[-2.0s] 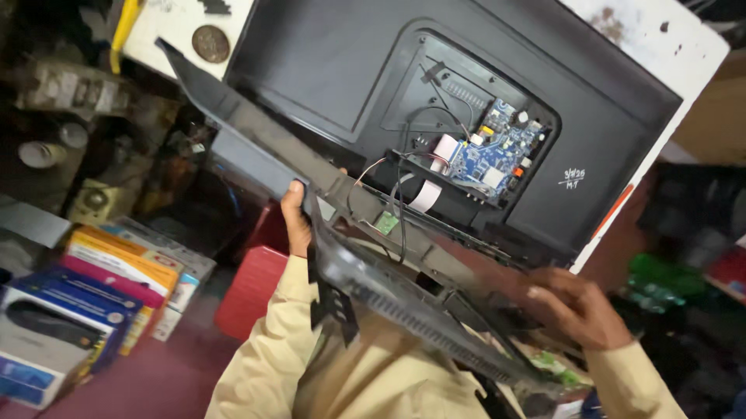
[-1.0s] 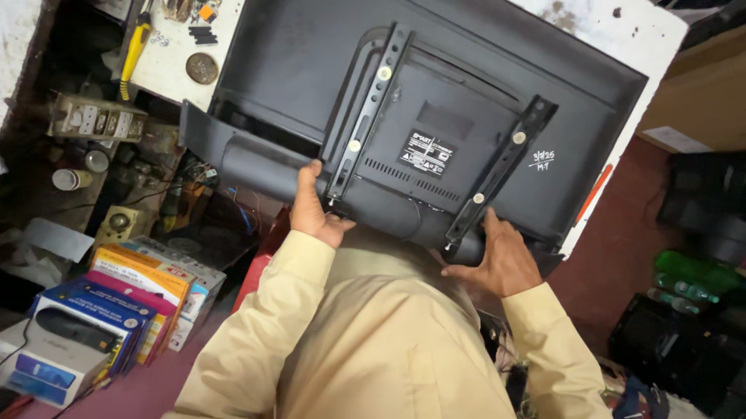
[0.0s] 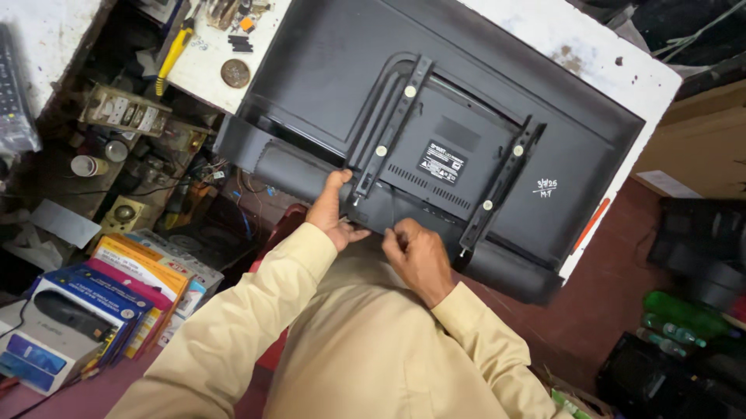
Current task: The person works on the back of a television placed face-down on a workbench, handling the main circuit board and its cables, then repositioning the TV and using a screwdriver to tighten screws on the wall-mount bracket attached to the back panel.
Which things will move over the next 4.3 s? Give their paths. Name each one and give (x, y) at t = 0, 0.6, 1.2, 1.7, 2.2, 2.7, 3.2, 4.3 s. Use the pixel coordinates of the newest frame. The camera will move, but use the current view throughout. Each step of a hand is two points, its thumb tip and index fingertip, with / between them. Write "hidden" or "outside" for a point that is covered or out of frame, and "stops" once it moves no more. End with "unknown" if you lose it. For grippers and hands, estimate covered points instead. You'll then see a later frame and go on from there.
left hand: (346, 171)/(358, 182) (358, 159)/(369, 179) (361, 157)/(364, 170) (363, 157)/(364, 169) (355, 159)/(356, 161) (351, 157)/(353, 157) (344, 159)/(347, 159) (307, 132)/(275, 132)
right hand: (387, 229)/(397, 236) (449, 271)/(473, 238) (479, 280)/(501, 241) (485, 278)/(500, 239) (485, 278)/(497, 238) (482, 272)/(495, 234) (474, 275)/(496, 236) (497, 284)/(517, 241)

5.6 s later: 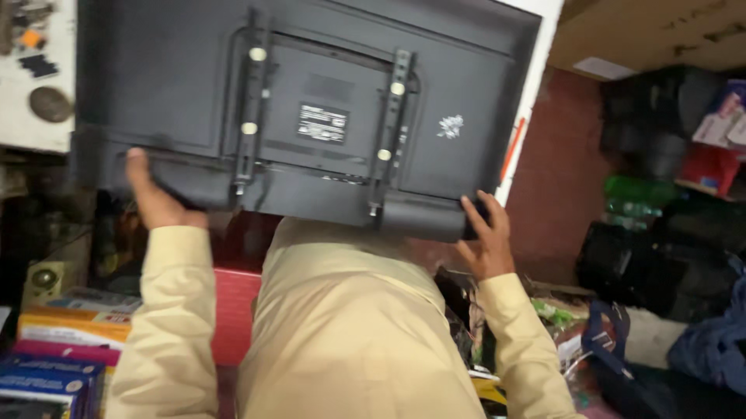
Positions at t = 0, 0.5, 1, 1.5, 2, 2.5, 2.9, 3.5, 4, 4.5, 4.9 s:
black TV back cover with mount brackets: (315, 151) (306, 151) (308, 152) (312, 152) (313, 152) (310, 152) (309, 140) (329, 134) (346, 136) (322, 136) (328, 152)
left hand: (125, 144)/(151, 126) (128, 138)/(149, 118) (129, 133)/(143, 110) (133, 144)/(150, 126) (128, 145)/(142, 128) (125, 171)/(160, 145) (361, 232)/(363, 217) (385, 210)/(381, 202) (393, 207)/(386, 192) (394, 201)/(384, 191) (426, 214)/(411, 214)
right hand: (455, 242)/(464, 191) (488, 209)/(489, 207) (493, 206)/(479, 203) (492, 214)/(472, 200) (497, 218)/(474, 203) (495, 205)/(471, 196) (491, 203)/(470, 198) (459, 251)/(468, 200) (440, 237)/(444, 194) (436, 240)/(445, 199) (440, 254)/(436, 203)

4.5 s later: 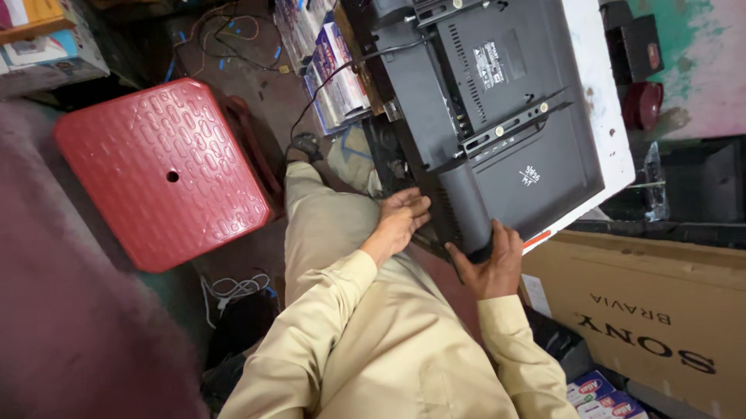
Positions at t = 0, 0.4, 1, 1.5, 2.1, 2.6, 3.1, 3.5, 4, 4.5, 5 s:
black TV back cover with mount brackets: (465, 79) (464, 86) (455, 121) (455, 130) (450, 135) (461, 97) (452, 77) (448, 81) (453, 99) (481, 27) (468, 71)
left hand: (435, 187)/(430, 175) (455, 216)/(442, 205) (454, 221)/(450, 214) (459, 233)/(447, 232) (455, 241)/(443, 236) (453, 235)/(445, 226) (434, 160)/(426, 154) (386, 62)/(375, 56) (382, 82)/(372, 87) outside outside/(288, 6)
right hand: (445, 241)/(495, 210) (444, 251)/(495, 202) (454, 265)/(502, 222) (450, 273)/(502, 224) (481, 265)/(499, 251) (485, 255)/(482, 256) (482, 251)/(478, 260) (485, 257)/(471, 262) (506, 222)/(485, 222) (501, 231)/(487, 229) (436, 226)/(426, 220)

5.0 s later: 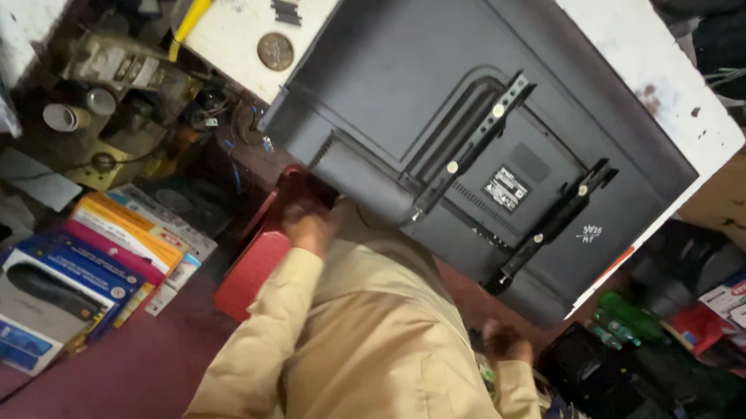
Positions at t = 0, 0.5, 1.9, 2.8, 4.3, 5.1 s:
black power cord: hidden (401, 235) hidden (401, 212) stops
left hand: (292, 180)/(309, 182) (372, 238)/(380, 230) (387, 248)/(393, 266) (440, 342)/(439, 343) (440, 314)/(428, 310) (423, 345)/(418, 343)
right hand: (507, 295)/(496, 288) (418, 289)/(424, 270) (459, 332)/(464, 322) outside/(433, 402) (420, 394)/(420, 391) (431, 399)/(429, 397)

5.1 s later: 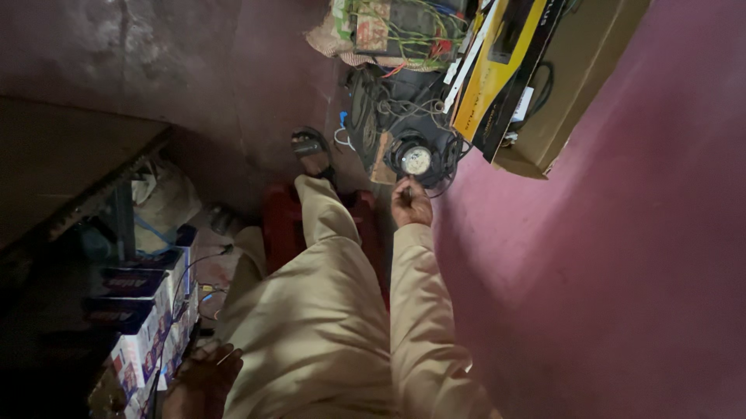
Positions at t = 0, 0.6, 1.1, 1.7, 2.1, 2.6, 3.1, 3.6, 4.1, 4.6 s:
bunch of small black screws: (409, 183) (210, 291) outside outside outside stops
left hand: (253, 342)/(269, 318) (208, 327)/(236, 308) outside/(170, 398) outside outside outside outside outside outside outside
right hand: (409, 148)/(410, 142) (375, 200)/(381, 189) outside outside outside outside outside outside outside outside

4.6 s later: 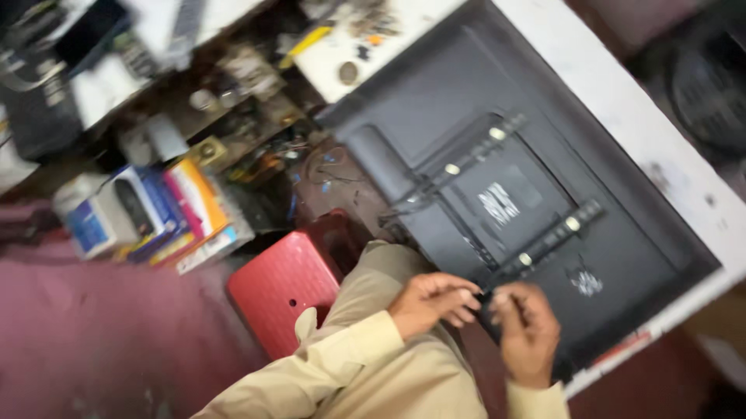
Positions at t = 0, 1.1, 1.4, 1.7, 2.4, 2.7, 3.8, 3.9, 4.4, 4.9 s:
single small black screw: (487, 292) hidden hidden hidden hidden hidden hidden hidden (475, 308) (486, 303)
green-handled screwdriver: hidden hidden hidden hidden (377, 185) (367, 194) (433, 340) (452, 347) (598, 375) (592, 366)
wooden tool drawer: hidden hidden hidden (390, 182) (375, 200) (363, 193) hidden hidden hidden hidden
left hand: (463, 293)/(474, 291) (356, 210)/(360, 215) (353, 177)/(358, 180) (382, 184)/(382, 181) (372, 207)/(372, 209) (376, 205)/(373, 207) (364, 187)/(363, 191) (348, 216)/(346, 220) (465, 307)/(471, 304) (480, 300)/(485, 299)
right hand: (501, 298)/(501, 294) (386, 200)/(399, 207) (385, 173)/(400, 182) (381, 187)/(393, 184) (367, 176)/(379, 169) (367, 192)/(372, 192) (425, 350)/(426, 329) (439, 350)/(445, 334) (595, 375)/(677, 390) (584, 365)/(660, 385)

